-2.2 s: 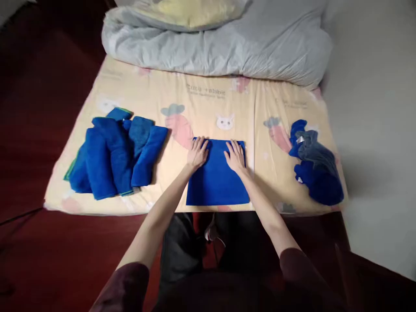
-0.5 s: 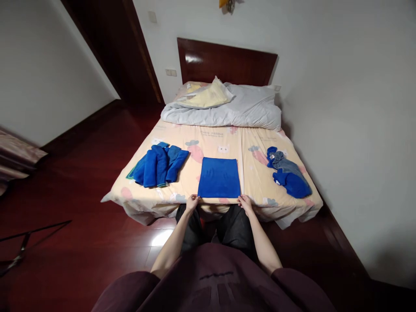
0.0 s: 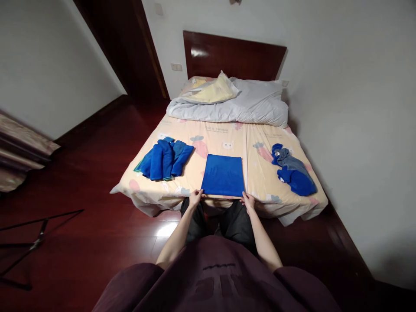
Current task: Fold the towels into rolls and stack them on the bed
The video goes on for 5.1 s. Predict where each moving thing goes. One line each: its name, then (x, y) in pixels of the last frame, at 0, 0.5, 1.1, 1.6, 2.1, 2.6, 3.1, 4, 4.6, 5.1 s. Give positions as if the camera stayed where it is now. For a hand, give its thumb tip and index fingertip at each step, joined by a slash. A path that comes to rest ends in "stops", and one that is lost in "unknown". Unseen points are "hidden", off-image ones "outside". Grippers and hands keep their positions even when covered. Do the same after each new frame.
left hand: (204, 188)/(202, 193) (202, 194)/(202, 194) (204, 195)/(203, 192) (204, 188)/(202, 188) (203, 185)/(202, 188) (201, 186)/(201, 188) (201, 187)/(200, 187) (206, 192)/(210, 186) (204, 184)/(205, 184) (203, 186)/(202, 187)
right hand: (242, 190)/(243, 196) (241, 197)/(242, 199) (241, 199)/(241, 197) (241, 193)/(241, 192) (241, 188)/(242, 192) (242, 189)/(241, 191) (242, 189)/(244, 186) (240, 191)/(235, 188) (242, 187)/(241, 186) (242, 189)/(242, 190)

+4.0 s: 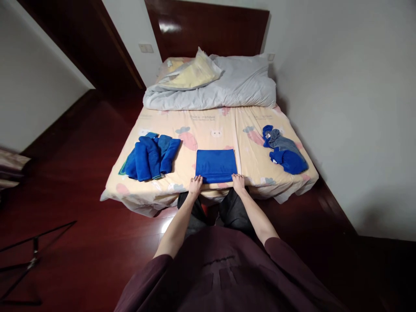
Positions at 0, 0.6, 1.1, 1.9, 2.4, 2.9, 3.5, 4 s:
left hand: (200, 185)/(204, 178) (197, 177)/(198, 177) (196, 179)/(196, 181) (196, 181)/(197, 180) (195, 183)/(195, 181) (195, 184)/(195, 180) (198, 187)/(201, 179) (197, 188)/(200, 178)

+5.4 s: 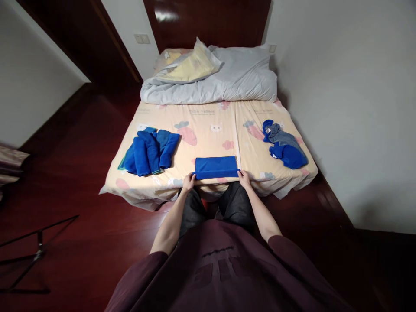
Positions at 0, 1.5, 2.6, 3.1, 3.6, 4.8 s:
left hand: (196, 174)/(196, 177) (206, 182)/(209, 174) (199, 177)/(204, 170) (197, 179)/(199, 174) (199, 171)/(197, 172) (200, 178)/(200, 172)
right hand: (238, 170)/(237, 173) (227, 175)/(226, 170) (233, 174)/(226, 169) (234, 174)/(232, 171) (235, 171)/(235, 169) (235, 169)/(237, 167)

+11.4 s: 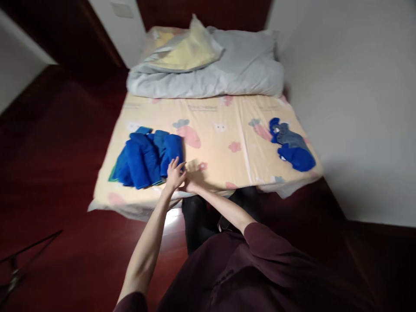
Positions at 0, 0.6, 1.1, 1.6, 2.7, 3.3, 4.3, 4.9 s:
blue towel: (298, 159) (298, 159) (298, 160) (298, 162) (246, 187) (234, 195) (235, 199) (236, 202)
left hand: (190, 170)/(189, 163) (203, 227)/(206, 225) (204, 224)/(205, 222) (205, 223)/(205, 221) (200, 215)/(199, 215) (173, 233)/(174, 235) (227, 230)/(223, 225) (198, 247)/(199, 244)
right hand: (173, 187)/(176, 176) (271, 179)/(270, 176) unknown

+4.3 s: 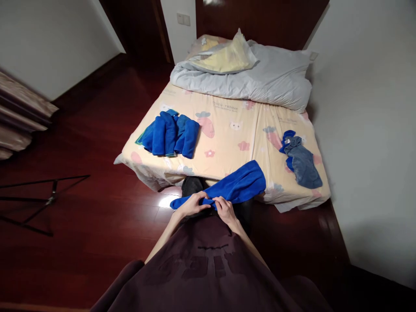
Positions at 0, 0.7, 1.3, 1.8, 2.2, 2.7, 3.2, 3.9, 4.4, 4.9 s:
blue towel: (227, 187) (227, 189) (226, 189) (224, 189) (223, 190) (218, 198) (219, 188) (236, 189) (245, 152) (246, 151)
left hand: (211, 206)/(209, 203) (184, 213)/(185, 211) (179, 199)/(177, 202) (167, 196)/(165, 198) (163, 196)/(163, 194) (147, 187)/(150, 185) (131, 166)/(138, 164) (159, 167)/(159, 170) (182, 110)/(181, 114) (190, 154)/(195, 153)
right hand: (217, 202)/(211, 200) (214, 206)/(209, 206) (212, 213)/(211, 211) (256, 204)/(251, 202) (276, 203)/(275, 200) (286, 201)/(289, 205) (297, 194)/(297, 195) (318, 198)/(322, 201) (327, 156)/(328, 156) (300, 173)/(299, 170)

